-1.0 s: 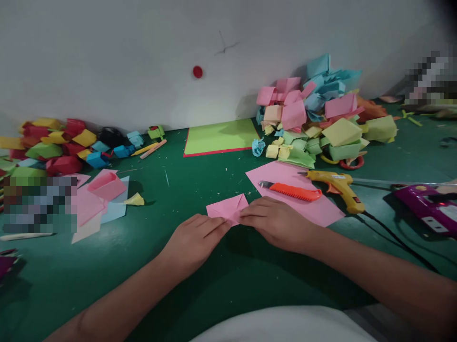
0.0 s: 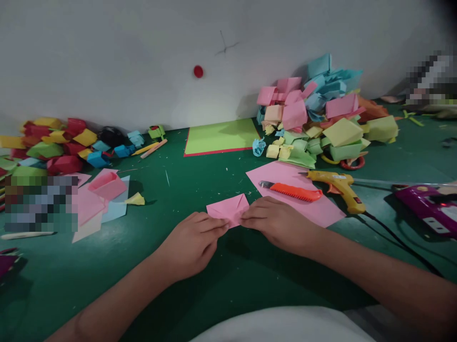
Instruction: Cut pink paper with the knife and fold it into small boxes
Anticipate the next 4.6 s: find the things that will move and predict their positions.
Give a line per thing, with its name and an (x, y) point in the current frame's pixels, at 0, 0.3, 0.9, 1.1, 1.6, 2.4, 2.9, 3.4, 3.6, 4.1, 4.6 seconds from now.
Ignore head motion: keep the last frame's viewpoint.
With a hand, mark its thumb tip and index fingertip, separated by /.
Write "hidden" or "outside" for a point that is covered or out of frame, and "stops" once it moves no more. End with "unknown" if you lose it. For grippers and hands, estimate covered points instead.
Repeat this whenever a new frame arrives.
folded pink paper: (229, 212) (229, 212) (228, 214) (228, 214) (230, 214) (230, 215) (230, 218) (232, 220) (232, 220) (233, 224) (230, 225)
left hand: (215, 237)/(232, 230) (212, 237)/(228, 234) (203, 236)/(214, 242) (206, 234)/(220, 238) (212, 239)/(224, 238) (217, 234)/(225, 233) (218, 221)/(226, 218) (216, 224)/(228, 211) (216, 224)/(228, 212) (218, 225)/(230, 214) (215, 224)/(221, 205)
right hand: (255, 224)/(238, 226) (257, 227)/(239, 227) (250, 237)/(232, 229) (249, 237)/(230, 228) (256, 232)/(245, 230) (252, 242)/(239, 228) (251, 236)/(239, 230) (254, 231)/(243, 233) (254, 229)/(241, 232) (252, 229)/(245, 233) (254, 224)/(245, 227)

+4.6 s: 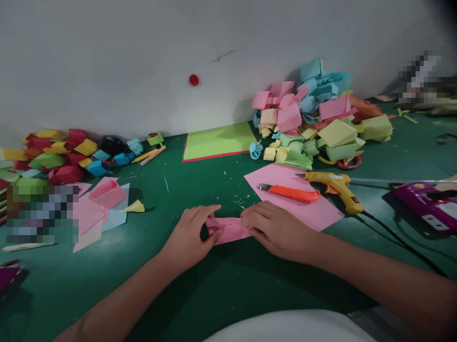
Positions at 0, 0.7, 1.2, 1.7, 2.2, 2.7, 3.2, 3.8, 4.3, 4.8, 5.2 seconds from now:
folded pink paper: (230, 230) (236, 240) (233, 233) (233, 234) (232, 233) (231, 233) (231, 232) (234, 232) (234, 231) (234, 229) (235, 234)
left hand: (215, 229)/(220, 209) (232, 254)/(235, 239) (229, 241)/(231, 236) (229, 242)/(232, 238) (222, 247)/(232, 239) (199, 242)/(210, 238) (212, 238)/(219, 227) (215, 235)/(221, 221) (212, 230)/(223, 224) (211, 236)/(220, 241) (219, 242)/(223, 243)
right hand: (253, 228)/(244, 231) (250, 235)/(238, 237) (247, 240)/(233, 235) (249, 249)/(233, 237) (256, 254)/(236, 237) (265, 239)/(256, 245) (254, 238)/(247, 235) (252, 230)/(240, 231) (251, 231)/(240, 231) (252, 227)/(243, 225) (253, 226)/(246, 223)

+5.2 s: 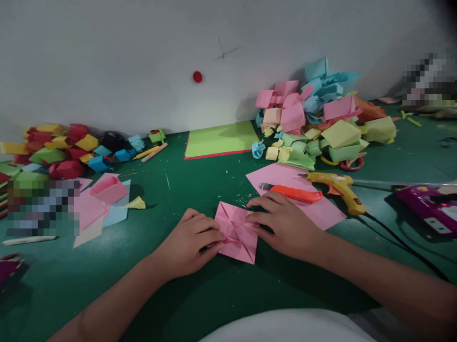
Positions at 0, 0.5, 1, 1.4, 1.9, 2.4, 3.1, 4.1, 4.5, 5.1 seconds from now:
folded pink paper: (236, 233) (234, 232) (234, 244) (234, 247) (235, 242) (234, 241) (237, 242) (239, 225) stops
left hand: (221, 240)/(224, 241) (213, 230)/(226, 227) (213, 237)/(228, 245) (219, 247)/(230, 251) (215, 239)/(222, 243) (213, 258)/(208, 261) (227, 285)/(229, 244) (226, 246)/(228, 240) (220, 238)/(225, 233) (223, 247)/(229, 239)
right hand: (254, 225)/(247, 222) (253, 231)/(250, 229) (260, 237)/(237, 241) (254, 235)/(240, 239) (250, 228)/(246, 233) (268, 222)/(263, 225) (267, 252)/(269, 248) (264, 233)/(270, 235) (258, 223)/(261, 227) (258, 222)/(251, 223)

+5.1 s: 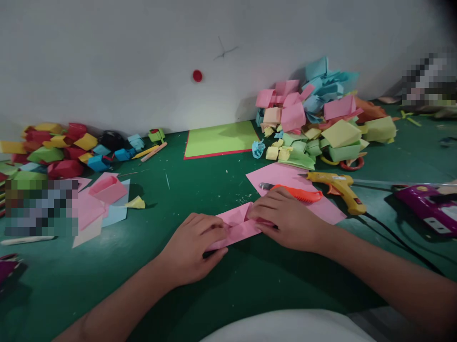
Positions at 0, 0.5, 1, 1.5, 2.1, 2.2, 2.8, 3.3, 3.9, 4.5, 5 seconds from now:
folded pink paper: (237, 225) (235, 216) (234, 215) (234, 213) (233, 216) (233, 216) (246, 211) (237, 256) (249, 273) (249, 280) (248, 274)
left hand: (223, 247)/(229, 239) (221, 237)/(229, 234) (213, 238)/(236, 233) (226, 262)/(240, 233) (208, 241)/(208, 248) (206, 235)/(200, 246) (211, 214)/(210, 206) (224, 251)/(226, 241) (230, 257)/(232, 243) (232, 265)/(231, 256) (229, 258)/(235, 245)
right hand: (258, 222)/(252, 223) (255, 226)/(247, 226) (255, 228)/(246, 225) (259, 232)/(238, 230) (273, 228)/(255, 225) (275, 224)/(259, 223) (265, 227)/(259, 233) (260, 229)/(250, 225) (252, 245)/(252, 241) (252, 271)/(252, 253) (258, 264)/(244, 253)

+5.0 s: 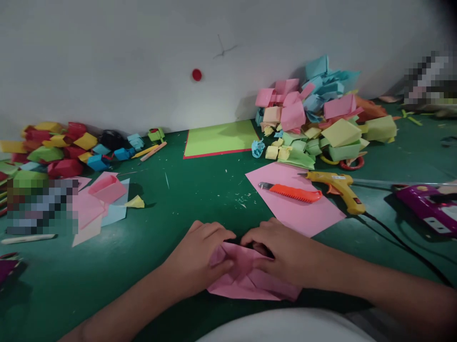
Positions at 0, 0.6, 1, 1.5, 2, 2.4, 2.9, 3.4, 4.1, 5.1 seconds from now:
folded pink paper: (246, 274) (240, 266) (240, 265) (241, 258) (244, 255) (241, 253) (239, 250) (237, 248) stops
left hand: (228, 257)/(234, 245) (224, 260)/(228, 268) (215, 263)/(233, 264) (189, 271)/(212, 262) (208, 245)/(219, 237) (210, 245)/(218, 243) (207, 246)/(215, 238) (209, 250)/(216, 237) (209, 253)/(218, 239) (206, 238)/(211, 241)
right hand: (256, 263)/(242, 253) (257, 259)/(245, 263) (263, 260)/(247, 258) (305, 249)/(273, 251) (273, 279)/(250, 223) (258, 269)/(248, 253) (260, 263)/(256, 256) (262, 256)/(258, 257) (258, 252)/(250, 252) (261, 260)/(256, 263)

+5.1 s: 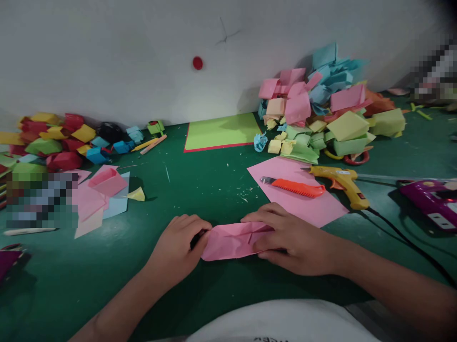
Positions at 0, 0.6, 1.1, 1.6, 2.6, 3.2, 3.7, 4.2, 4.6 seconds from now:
folded pink paper: (236, 240) (235, 239) (237, 243) (236, 245) (265, 209) (264, 201) (258, 214) (260, 214) (261, 219)
left hand: (207, 231)/(212, 234) (206, 231)/(211, 234) (219, 257)/(225, 234) (216, 241)/(225, 234) (213, 167)/(216, 171) (246, 189)/(242, 187) (241, 190)/(242, 194) (241, 187)/(233, 195) (241, 191)/(234, 199)
right hand: (263, 253)/(257, 256) (262, 248)/(250, 243) (262, 248)/(251, 245) (259, 253)/(244, 244) (267, 191)/(268, 198) (270, 185)/(263, 183) (261, 191)/(257, 194) (262, 190)/(252, 191) (262, 194)/(255, 199)

